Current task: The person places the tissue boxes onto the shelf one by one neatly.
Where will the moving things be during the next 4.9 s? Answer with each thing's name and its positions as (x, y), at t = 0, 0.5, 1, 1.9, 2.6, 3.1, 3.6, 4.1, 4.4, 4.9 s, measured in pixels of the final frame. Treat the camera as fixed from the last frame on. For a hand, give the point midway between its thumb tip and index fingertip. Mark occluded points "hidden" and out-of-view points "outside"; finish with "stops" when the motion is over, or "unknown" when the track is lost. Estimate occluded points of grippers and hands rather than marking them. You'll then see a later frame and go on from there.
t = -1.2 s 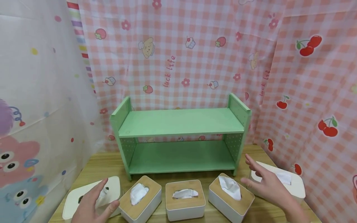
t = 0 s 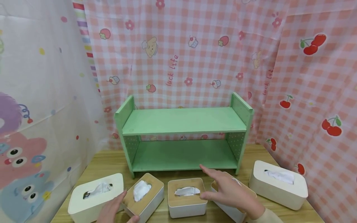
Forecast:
white tissue box with wooden lid: (143, 196) (143, 196) (143, 196) (143, 196) (143, 196) (145, 193) (147, 188) (147, 184) (146, 180) (145, 174)
left hand: (134, 199) (137, 201) (142, 204) (141, 206) (141, 205) (143, 198) (144, 188) (143, 183) (142, 179) (141, 172)
right hand: (198, 176) (183, 180) (173, 182) (155, 185) (152, 185) (153, 184) (156, 180) (157, 176) (157, 174) (156, 170)

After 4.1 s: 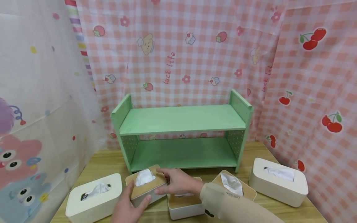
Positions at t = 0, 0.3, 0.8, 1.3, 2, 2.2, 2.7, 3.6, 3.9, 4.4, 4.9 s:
white tissue box with wooden lid: (146, 185) (145, 180) (144, 174) (145, 170) (148, 162) (148, 161) (147, 160) (148, 156) (148, 155) stops
left hand: (142, 184) (141, 180) (139, 172) (140, 167) (142, 158) (142, 158) (139, 155) (139, 154) (139, 151) stops
right hand: (156, 176) (155, 173) (155, 170) (156, 167) (157, 160) (157, 159) (160, 155) (162, 152) (162, 151) (161, 149) (163, 148)

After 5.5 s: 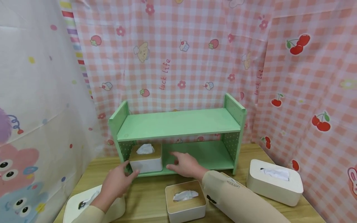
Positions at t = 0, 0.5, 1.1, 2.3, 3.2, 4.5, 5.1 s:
white tissue box with wooden lid: (185, 201) (185, 201) (185, 201) (182, 199) (171, 195) (171, 195) (173, 193)
left hand: (135, 163) (146, 177) (170, 200) (169, 199) (159, 190) (159, 188) (161, 187)
right hand: (168, 157) (187, 167) (199, 191) (191, 190) (184, 185) stops

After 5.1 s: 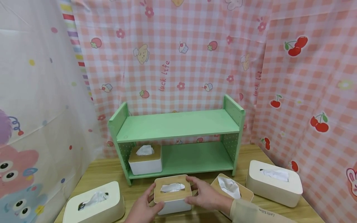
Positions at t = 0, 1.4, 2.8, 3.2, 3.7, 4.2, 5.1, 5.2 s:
white tissue box with wooden lid: (173, 194) (176, 184) (184, 170) (184, 169) (184, 166) (184, 164) (183, 157) (182, 157)
left hand: (160, 188) (163, 178) (172, 163) (172, 163) (173, 160) (171, 159) (170, 154) (170, 154)
right hand: (184, 185) (188, 176) (194, 162) (194, 161) (194, 159) (195, 157) (195, 153) (194, 153)

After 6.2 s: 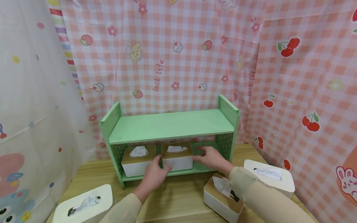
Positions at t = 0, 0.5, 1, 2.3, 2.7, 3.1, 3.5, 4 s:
white tissue box with wooden lid: (224, 198) (224, 198) (224, 198) (205, 200) (204, 200) (199, 195) (196, 194) (194, 193)
left hand: (167, 157) (174, 176) (194, 190) (189, 190) (187, 190) (184, 188) (180, 187) (178, 188)
right hand: (194, 151) (210, 170) (215, 182) (212, 186) (215, 188) (211, 185) (210, 182) (208, 181)

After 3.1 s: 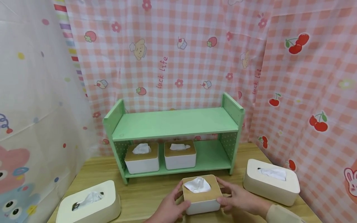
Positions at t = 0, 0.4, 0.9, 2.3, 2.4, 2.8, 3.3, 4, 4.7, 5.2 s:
white tissue box with wooden lid: (202, 194) (199, 193) (196, 192) (194, 189) (194, 189) (194, 190) (195, 190) (197, 191) (207, 184) (215, 175)
left hand: (186, 186) (182, 185) (181, 186) (179, 181) (179, 181) (179, 181) (178, 179) (180, 181) (190, 175) (197, 167)
right hand: (214, 184) (212, 181) (211, 180) (208, 175) (208, 176) (208, 176) (209, 177) (211, 179) (221, 173) (228, 166)

